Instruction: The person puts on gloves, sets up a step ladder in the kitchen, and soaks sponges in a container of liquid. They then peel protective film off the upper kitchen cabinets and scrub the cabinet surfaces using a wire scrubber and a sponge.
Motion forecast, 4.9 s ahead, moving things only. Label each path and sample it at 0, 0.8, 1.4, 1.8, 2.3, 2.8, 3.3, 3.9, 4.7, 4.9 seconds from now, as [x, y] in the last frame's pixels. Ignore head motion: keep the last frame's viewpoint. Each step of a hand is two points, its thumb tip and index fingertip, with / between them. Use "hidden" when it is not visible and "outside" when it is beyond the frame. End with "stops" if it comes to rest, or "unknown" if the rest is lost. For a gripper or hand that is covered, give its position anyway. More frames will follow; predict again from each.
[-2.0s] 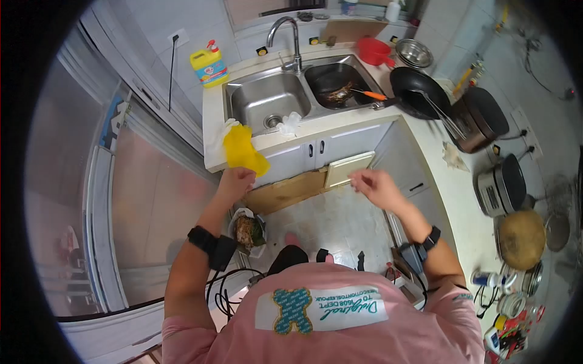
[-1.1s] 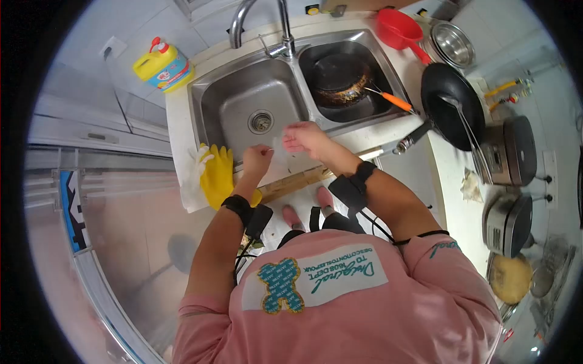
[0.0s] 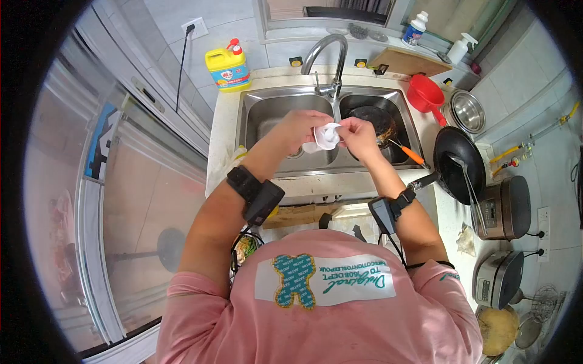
white disposable glove: [326, 136] [349, 126] [359, 115] [351, 127] [344, 132] [353, 140] [351, 147] [342, 134] [342, 128] [342, 128]
left hand: [328, 115]/[332, 117] [349, 133]/[349, 127] [358, 139]/[360, 134] [330, 120]/[339, 117] [331, 122]/[339, 120] [332, 128]/[335, 132] [330, 126]/[343, 128] [325, 114]/[337, 115] [310, 103]/[319, 103] [308, 103]/[316, 102]
right hand: [335, 128]/[335, 126] [355, 117]/[355, 113] [377, 112]/[371, 103] [368, 121]/[363, 115] [361, 122]/[355, 120] [372, 123]/[357, 121] [365, 125]/[352, 125] [361, 120]/[357, 115] [388, 120]/[382, 115] [386, 119]/[383, 115]

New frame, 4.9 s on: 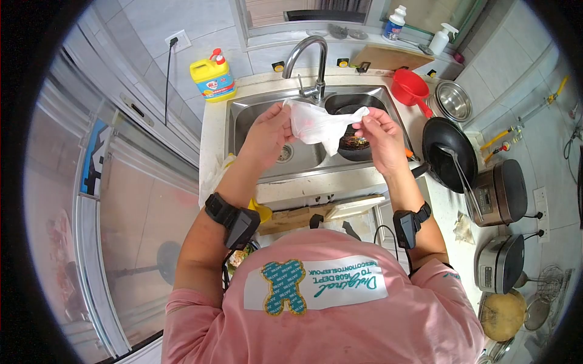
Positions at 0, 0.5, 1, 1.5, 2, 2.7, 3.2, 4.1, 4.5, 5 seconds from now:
white disposable glove: [321, 126] [330, 127] [328, 140] [328, 142] [321, 140] [323, 144] [328, 146] [308, 126] [327, 150] [313, 150]
left hand: [288, 106]/[296, 103] [307, 108]/[326, 116] [319, 129]/[315, 130] [319, 130]/[327, 129] [313, 130]/[317, 132] [302, 128]/[314, 130] [310, 125]/[324, 128] [315, 143]/[313, 139] [310, 135]/[308, 125] [299, 139]/[294, 135]
right hand: [366, 113]/[362, 110] [335, 121]/[334, 122] [344, 126]/[339, 123] [344, 133]/[340, 131] [330, 144]/[329, 137] [342, 132]/[329, 133] [347, 131]/[332, 130] [336, 131]/[335, 134] [327, 135]/[325, 137] [331, 137]/[330, 132]

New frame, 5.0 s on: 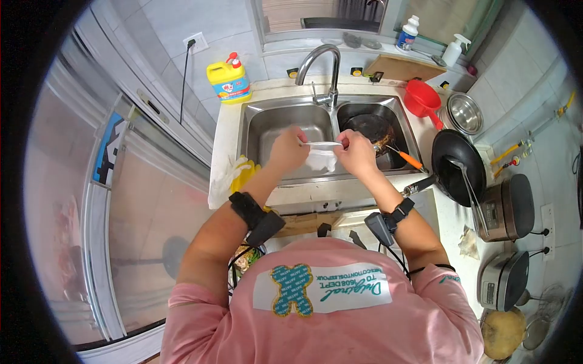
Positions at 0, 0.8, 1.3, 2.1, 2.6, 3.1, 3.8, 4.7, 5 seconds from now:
white disposable glove: [321, 157] [312, 127] [300, 115] [297, 117] [300, 109] [292, 107] [298, 117] [305, 115] [302, 113]
left hand: [307, 144]/[303, 140] [308, 123]/[309, 126] [299, 115]/[300, 115] [290, 116]/[292, 119] [292, 97]/[294, 99] [286, 94]/[283, 94] [298, 103]/[298, 105] [304, 127]/[309, 131] [288, 108]/[295, 108]
right hand: [339, 144]/[339, 139] [317, 111]/[318, 118] [310, 97]/[309, 94] [296, 106]/[296, 102] [304, 104]/[304, 104] [298, 97]/[296, 95] [297, 115]/[294, 115] [300, 99]/[297, 101] [309, 97]/[303, 98]

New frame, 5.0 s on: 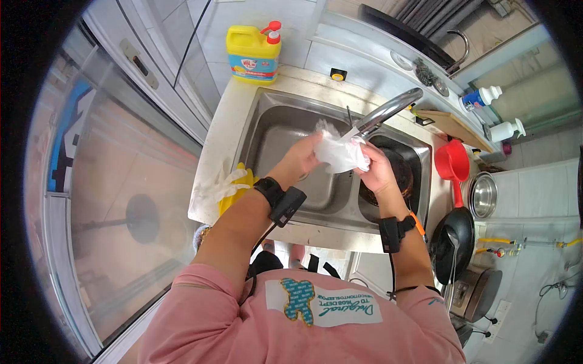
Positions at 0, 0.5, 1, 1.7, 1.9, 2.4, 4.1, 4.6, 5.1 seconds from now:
white disposable glove: [340, 151] [344, 157] [334, 143] [327, 176] [325, 180] [326, 188] [236, 130] stops
white disposable glove: [216, 189] [216, 189] [216, 189] [216, 189] [216, 189] [216, 189] [216, 189] [216, 187] [274, 212]
chrome faucet handle: [349, 115] [349, 115] [349, 115] [349, 115] [349, 115] [349, 115] [360, 112] [354, 113] [354, 113]
left hand: [322, 131]/[331, 134] [331, 142]/[337, 144] [331, 135]/[336, 138] [310, 147]/[313, 141] [311, 156]/[313, 157] [324, 178]/[331, 168] [210, 153]/[207, 139] [201, 196]/[193, 189] [276, 172]/[277, 178]
right hand: [362, 144]/[351, 138] [356, 143]/[349, 137] [341, 131]/[336, 130] [340, 179]/[333, 175] [340, 181]/[332, 177] [346, 197]/[339, 193] [362, 109]/[364, 101] [323, 183]/[319, 171] [273, 198]/[285, 182]

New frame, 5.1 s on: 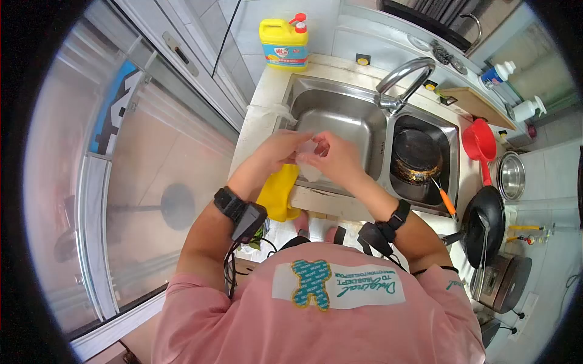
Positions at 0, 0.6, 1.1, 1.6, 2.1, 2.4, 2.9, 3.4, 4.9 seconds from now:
white disposable glove: [308, 164] [357, 173] [376, 179] [371, 144] [369, 158] [374, 151] [385, 146] [322, 175] outside
left hand: [310, 132]/[311, 139] [361, 154]/[359, 153] [373, 161]/[373, 155] [359, 140]/[367, 138] [356, 154]/[358, 156] [365, 141]/[368, 136] [369, 129]/[378, 124] [312, 174]/[313, 169] [213, 354]/[202, 341]
right hand: [307, 154]/[318, 141] [367, 153]/[364, 151] [377, 153]/[373, 151] [362, 169]/[362, 170] [369, 165]/[370, 164] [364, 166]/[369, 161] [370, 168]/[375, 170] [324, 184]/[333, 188] outside

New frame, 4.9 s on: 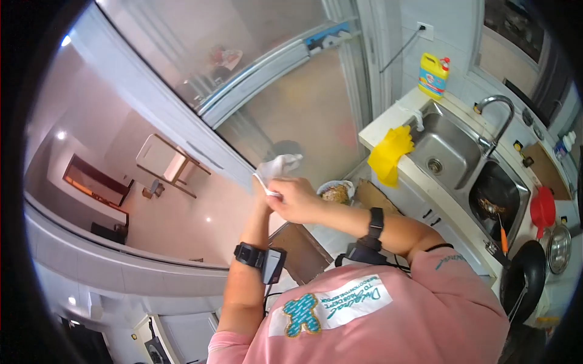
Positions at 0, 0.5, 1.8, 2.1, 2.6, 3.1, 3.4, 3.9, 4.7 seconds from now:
white disposable glove: [276, 169] [277, 181] [193, 264] [166, 274] [139, 276] [133, 282] [132, 301] [135, 338] outside
left hand: [287, 167]/[289, 156] [268, 173]/[282, 166] [181, 242]/[191, 243] [147, 272]/[158, 252] [130, 286]/[129, 264] [128, 296]/[123, 282] [122, 304]/[122, 302] [130, 330]/[128, 343] outside
right hand: [270, 196]/[277, 193] [267, 219]/[271, 214] [207, 286]/[210, 279] [184, 284]/[181, 281] [153, 276]/[148, 273] [145, 273]/[146, 274] [143, 295]/[139, 294] [135, 329]/[133, 332] [150, 353]/[151, 354]

